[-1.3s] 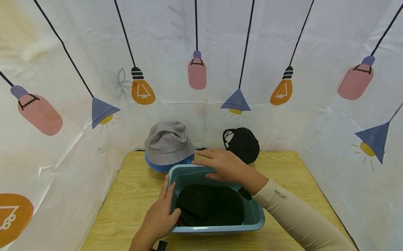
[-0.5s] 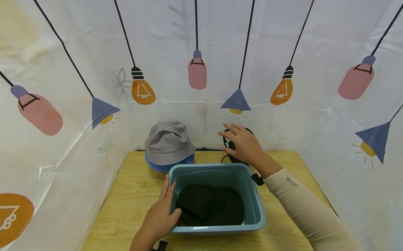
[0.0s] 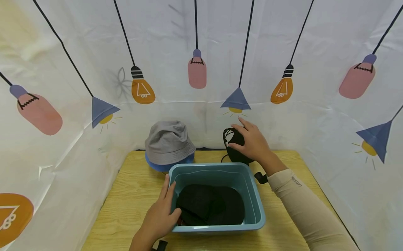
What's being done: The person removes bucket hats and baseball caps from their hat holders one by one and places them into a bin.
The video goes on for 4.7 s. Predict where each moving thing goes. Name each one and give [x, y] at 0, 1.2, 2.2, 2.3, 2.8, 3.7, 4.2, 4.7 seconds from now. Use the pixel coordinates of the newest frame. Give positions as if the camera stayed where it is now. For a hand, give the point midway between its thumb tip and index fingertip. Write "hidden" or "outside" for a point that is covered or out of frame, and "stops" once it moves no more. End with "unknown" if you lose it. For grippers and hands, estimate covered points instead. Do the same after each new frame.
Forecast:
black baseball cap with white letter logo: [239, 146] [243, 145] [243, 145] [244, 146] [246, 152] [250, 147] [256, 147] [256, 147]
right hand: [232, 137] [245, 138] [251, 142] [252, 142] [254, 140] [256, 131] [260, 129] [259, 128]

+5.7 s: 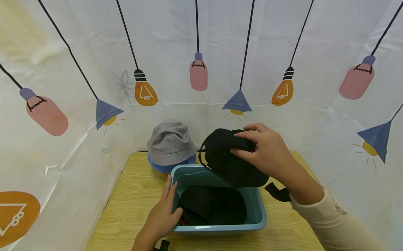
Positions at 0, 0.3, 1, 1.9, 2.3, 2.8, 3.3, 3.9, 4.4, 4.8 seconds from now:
black baseball cap with white letter logo: [233, 159] [230, 169] [222, 183] [217, 193] [215, 198] [212, 202] [210, 207] [210, 209] [208, 210] [208, 212]
right hand: [235, 146] [228, 154] [219, 167] [201, 180] [194, 184] [192, 192] [195, 192] [197, 207] [197, 214] [198, 219]

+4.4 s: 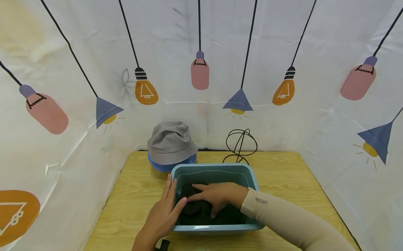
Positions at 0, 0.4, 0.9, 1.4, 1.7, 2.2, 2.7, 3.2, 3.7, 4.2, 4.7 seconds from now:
right hand: [198, 213] [199, 218] [198, 221] [197, 221] [197, 219] [196, 205] [191, 212] [191, 211] [192, 212] [197, 211] [201, 221]

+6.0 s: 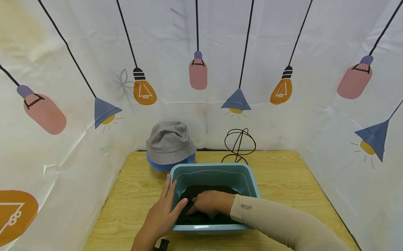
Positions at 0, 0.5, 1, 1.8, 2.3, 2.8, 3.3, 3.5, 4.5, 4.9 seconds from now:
black baseball cap with white letter logo: [206, 215] [206, 215] [208, 212] [210, 213] [210, 214] [210, 208] [212, 204] stops
right hand: [199, 221] [199, 221] [194, 213] [193, 216] [193, 214] [195, 205] [208, 191] [215, 188] [239, 190] [241, 193]

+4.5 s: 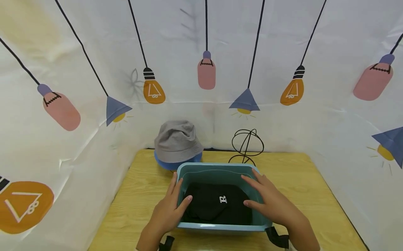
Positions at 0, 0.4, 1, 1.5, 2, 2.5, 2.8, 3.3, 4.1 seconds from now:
left hand: [186, 188] [186, 188] [187, 188] [186, 189] [183, 185] [177, 174] [176, 163] [175, 152] [176, 135]

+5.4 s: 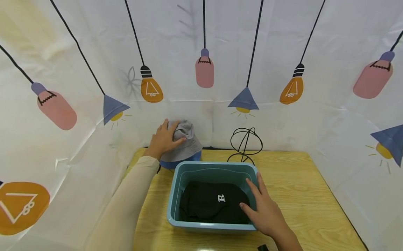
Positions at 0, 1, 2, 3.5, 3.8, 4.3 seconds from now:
gray bucket hat: [178, 142] [179, 139] [178, 131] [195, 141] [198, 146] [206, 157]
left hand: [181, 130] [179, 126] [173, 119] [188, 128] [191, 132] [199, 142]

